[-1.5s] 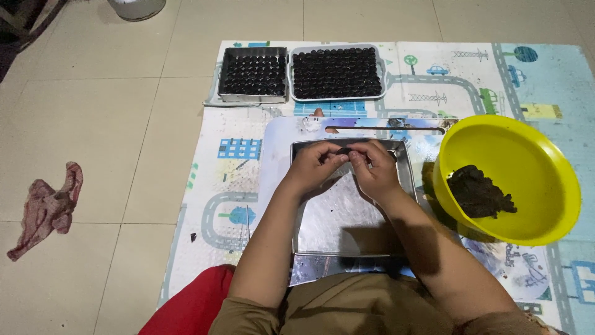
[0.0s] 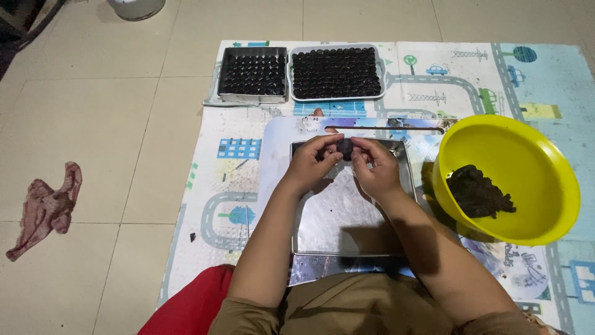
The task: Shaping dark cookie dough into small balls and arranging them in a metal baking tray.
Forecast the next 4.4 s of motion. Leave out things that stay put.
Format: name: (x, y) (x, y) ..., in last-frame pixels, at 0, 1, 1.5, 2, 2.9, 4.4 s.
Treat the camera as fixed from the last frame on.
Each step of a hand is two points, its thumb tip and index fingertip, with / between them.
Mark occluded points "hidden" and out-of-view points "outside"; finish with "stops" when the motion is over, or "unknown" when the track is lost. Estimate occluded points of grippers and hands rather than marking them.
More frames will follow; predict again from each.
left hand: (341, 156)/(341, 139) (342, 157)/(343, 137) (340, 158)/(343, 138) (340, 157)/(343, 138) (342, 155)/(339, 140) (346, 157)/(341, 168)
right hand: (352, 154)/(351, 140) (350, 154)/(350, 139) (351, 157)/(351, 137) (347, 158)/(347, 139) (340, 167)/(340, 144) (342, 166)/(339, 144)

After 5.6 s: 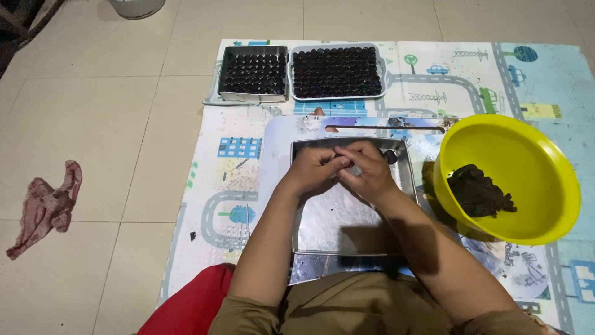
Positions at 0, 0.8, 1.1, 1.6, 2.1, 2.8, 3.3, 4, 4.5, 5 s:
small dark dough ball: hidden (339, 156) (342, 156) (348, 167) (349, 167) (342, 178) (328, 172) (325, 169) stops
left hand: (347, 159)/(337, 175) (342, 163)/(343, 158) (344, 169)/(344, 157) (346, 179)/(346, 172) (346, 179)/(345, 173) (307, 130)/(303, 109) (299, 127)/(298, 108) stops
right hand: (338, 168)/(336, 148) (347, 159)/(343, 149) (352, 163)/(347, 152) (353, 174)/(351, 166) (357, 170)/(353, 164) (354, 180)/(347, 169) (340, 200)/(336, 185) (328, 211)/(328, 182) (323, 206)/(323, 178) (331, 196)/(327, 166)

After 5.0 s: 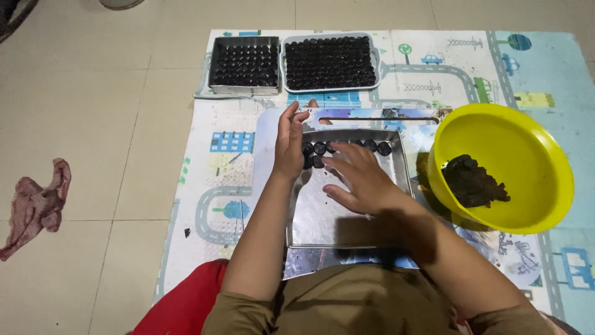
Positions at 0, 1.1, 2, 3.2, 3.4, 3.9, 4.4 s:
left hand: (296, 120)/(297, 101) (292, 124)/(298, 106) (292, 123)/(300, 106) (314, 132)/(322, 115) (327, 154)/(343, 147) (339, 152)/(344, 163) (333, 151)/(342, 147)
right hand: (328, 190)/(324, 160) (481, 193)/(476, 161) (481, 190)/(487, 184) (452, 179)/(454, 168) (364, 180)/(358, 172) (338, 159)/(338, 146) (343, 155)/(339, 139)

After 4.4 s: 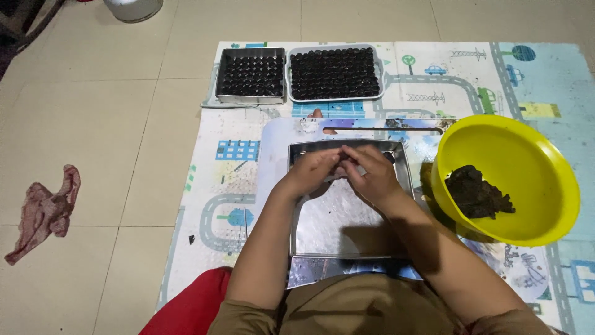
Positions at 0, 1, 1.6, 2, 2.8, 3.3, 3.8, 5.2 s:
left hand: (337, 159)/(346, 155) (332, 147)/(338, 161) (336, 158)/(344, 167) (338, 162)/(348, 168) (340, 165)/(348, 174) (341, 157)/(345, 171) (349, 166)/(347, 181) (346, 166)/(342, 178)
right hand: (347, 163)/(343, 147) (346, 165)/(347, 153) (346, 163)/(346, 144) (346, 165)/(344, 153) (345, 167)/(344, 158) (345, 170)/(344, 155) (344, 170)/(344, 162) (337, 178)/(344, 158)

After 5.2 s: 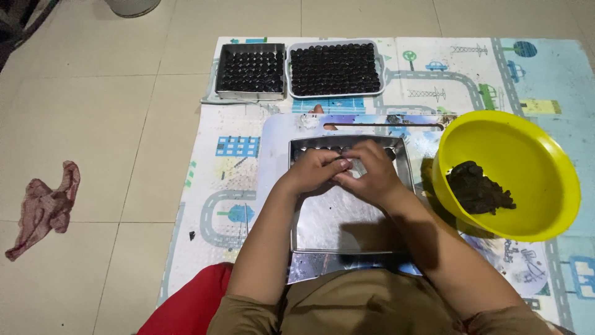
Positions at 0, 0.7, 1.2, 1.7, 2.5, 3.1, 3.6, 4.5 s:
left hand: (347, 163)/(342, 175) (348, 161)/(347, 168) (349, 161)/(349, 172) (346, 165)/(345, 162) (349, 161)/(350, 165) (348, 163)/(348, 165) (348, 165)/(342, 170) (347, 169)/(346, 163)
right hand: (337, 175)/(344, 155) (345, 165)/(344, 154) (346, 165)/(343, 152) (345, 165)/(341, 145) (346, 167)/(345, 158) (344, 166)/(343, 147) (339, 172)/(339, 155) (341, 170)/(337, 153)

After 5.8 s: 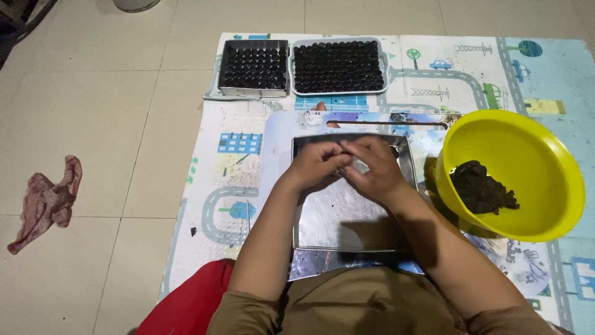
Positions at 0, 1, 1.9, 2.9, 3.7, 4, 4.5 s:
left hand: (348, 161)/(345, 163) (349, 158)/(346, 162) (352, 165)/(343, 174) (348, 155)/(350, 148) (345, 156)/(346, 147) stops
right hand: (344, 163)/(344, 146) (343, 167)/(343, 146) (342, 169)/(343, 156) (349, 162)/(351, 138) (351, 154)/(352, 145) (351, 153)/(350, 148) (348, 159)/(347, 154)

